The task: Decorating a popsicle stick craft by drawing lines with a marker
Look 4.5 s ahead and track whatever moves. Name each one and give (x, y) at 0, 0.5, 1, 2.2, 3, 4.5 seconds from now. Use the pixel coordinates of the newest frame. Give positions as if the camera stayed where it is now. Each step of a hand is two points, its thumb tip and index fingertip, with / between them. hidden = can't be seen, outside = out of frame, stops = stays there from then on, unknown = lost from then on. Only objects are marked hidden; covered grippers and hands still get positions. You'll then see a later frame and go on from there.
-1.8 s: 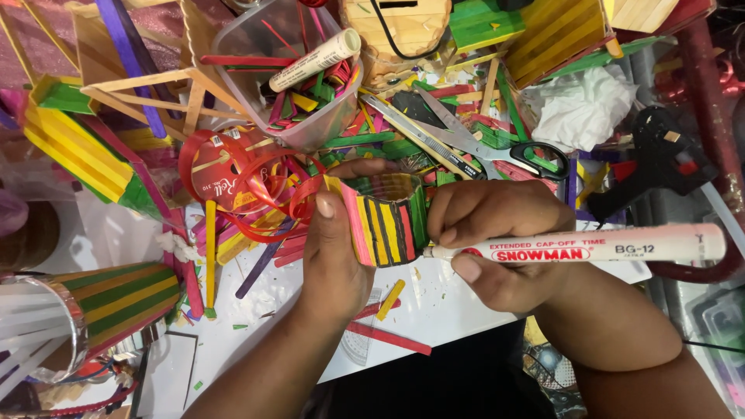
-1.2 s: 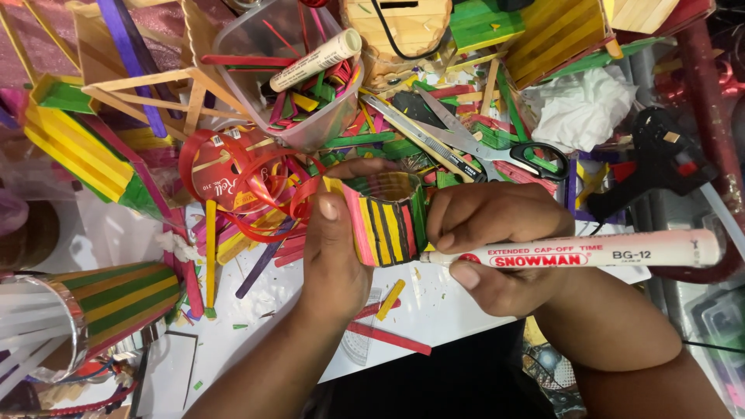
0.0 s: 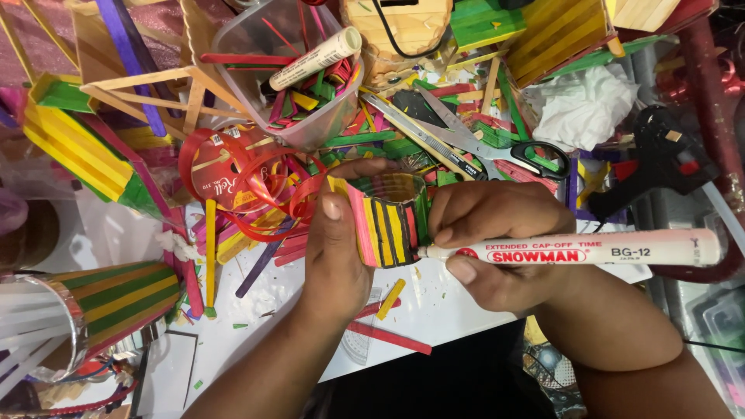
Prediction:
white Snowman marker: (568, 250) (574, 236) (576, 228) (578, 230) (581, 227) (563, 247)
left hand: (327, 204)/(379, 170) (335, 203)/(385, 171) (341, 211)/(386, 173) (349, 213)/(385, 173) (353, 223)/(386, 174) (328, 200)/(386, 176)
right hand: (454, 263)/(446, 238) (457, 246)/(449, 221) (466, 234)/(454, 205) (464, 243)/(456, 215) (480, 236)/(467, 206) (456, 246)/(448, 216)

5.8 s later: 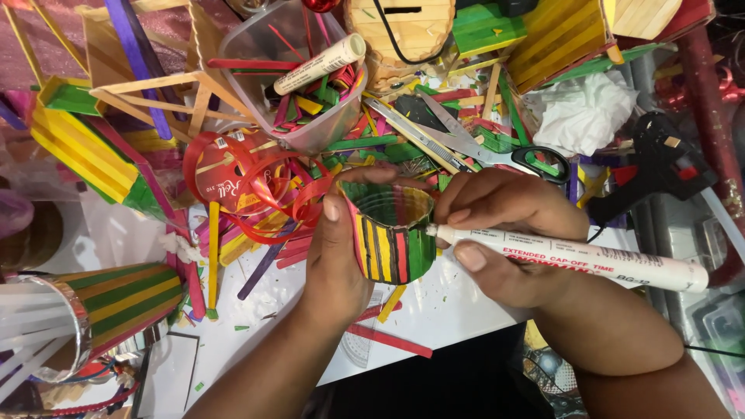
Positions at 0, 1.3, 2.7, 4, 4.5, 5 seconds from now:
right hand: (457, 248)/(446, 226) (462, 256)/(459, 234) (462, 257)/(460, 239) (458, 256)/(455, 232) (456, 259)/(453, 237) (447, 263)/(445, 241)

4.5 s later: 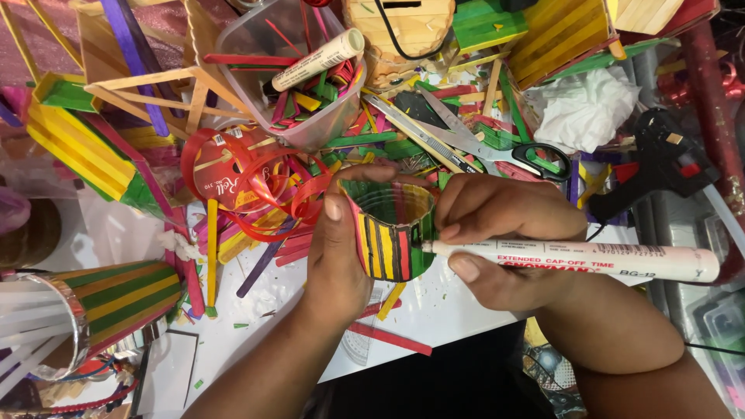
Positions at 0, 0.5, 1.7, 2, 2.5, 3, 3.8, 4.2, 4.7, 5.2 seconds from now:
white Snowman marker: (570, 256) (562, 259) (562, 264) (562, 265) (560, 268) (557, 269) (559, 269) (564, 270) (570, 265) (574, 265)
left hand: (330, 203)/(386, 180) (324, 200)/(383, 177) (323, 201)/(380, 176) stops
right hand: (456, 257)/(452, 235) (446, 261)/(445, 239) (448, 265)/(443, 243) (445, 267)/(444, 245) (440, 275)/(435, 258) (441, 285)/(433, 265) (443, 284)/(435, 265) (446, 282)/(438, 263) (452, 278)/(443, 258) (453, 269)/(448, 256)

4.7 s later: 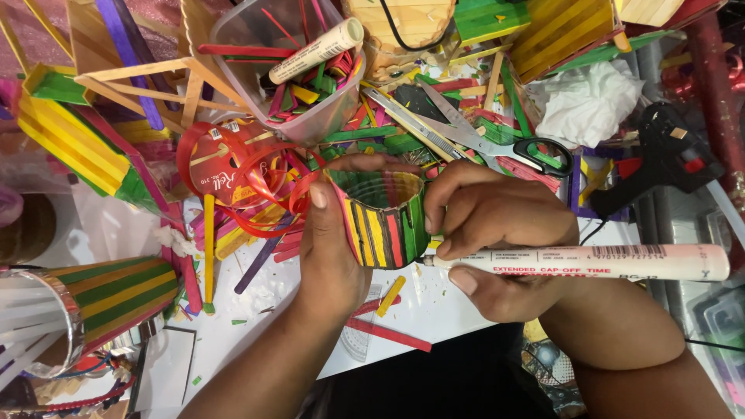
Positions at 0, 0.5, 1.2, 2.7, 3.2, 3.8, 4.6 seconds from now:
striped popsicle stick cup: (380, 219) (381, 220) (388, 223) (387, 223) (392, 226) stops
white Snowman marker: (575, 262) (579, 263) (589, 264) (588, 261) (591, 252) (591, 246) (586, 243)
left hand: (315, 192)/(379, 166) (317, 194)/(379, 168) (330, 205)/(380, 172) stops
right hand: (454, 275)/(445, 255) (455, 266)/(449, 252) (463, 248)/(459, 231) (460, 252)/(458, 234) (465, 247)/(465, 228) (467, 239)/(461, 218) (469, 240)/(462, 214)

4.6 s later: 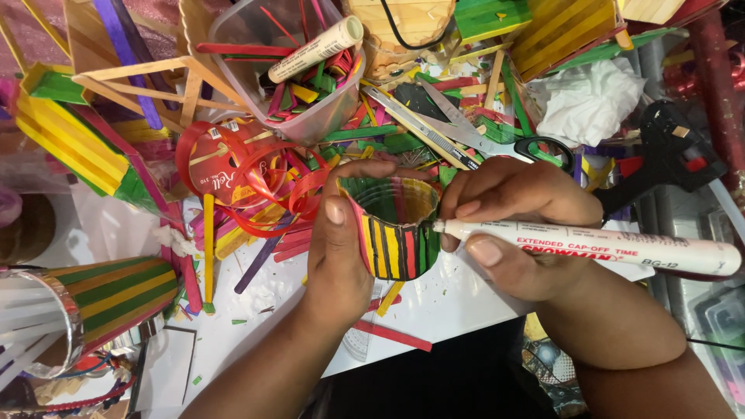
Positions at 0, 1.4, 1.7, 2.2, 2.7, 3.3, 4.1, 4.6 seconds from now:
white Snowman marker: (587, 243) (594, 249) (583, 268) (592, 240) (593, 239) (586, 239) (594, 226) (594, 227)
right hand: (469, 240)/(461, 214) (469, 246)/(464, 225) (469, 250)/(458, 230) (462, 241)/(458, 214) (460, 240)/(457, 217) (456, 248)/(451, 222) (469, 233)/(457, 206) (471, 230)/(460, 207)

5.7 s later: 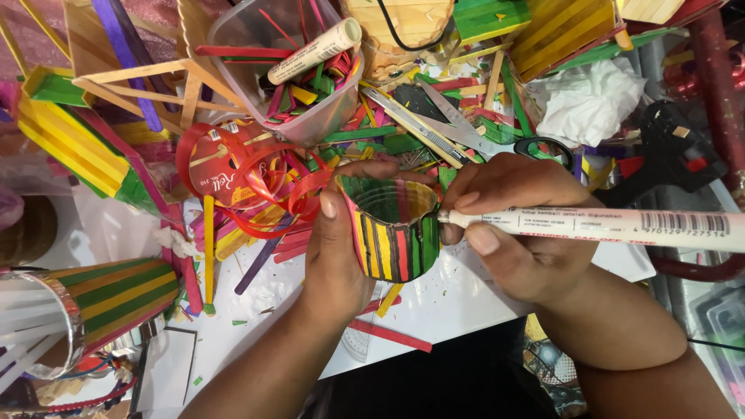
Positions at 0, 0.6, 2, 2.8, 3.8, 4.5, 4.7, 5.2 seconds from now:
white Snowman marker: (595, 223) (595, 227) (588, 245) (588, 249) (581, 259) (579, 260) (582, 259) (576, 270)
left hand: (326, 199)/(391, 176) (327, 200)/(391, 177) (323, 198)/(388, 175) (322, 198)/(389, 175) (317, 196)/(384, 171) (314, 194)/(386, 171) stops
right hand: (470, 230)/(461, 207) (469, 232)/(460, 208) (463, 253)/(454, 229) (459, 260)/(452, 237) (452, 265)/(442, 240) (450, 270)/(437, 251) (455, 268)/(442, 244) (446, 280)/(436, 262)

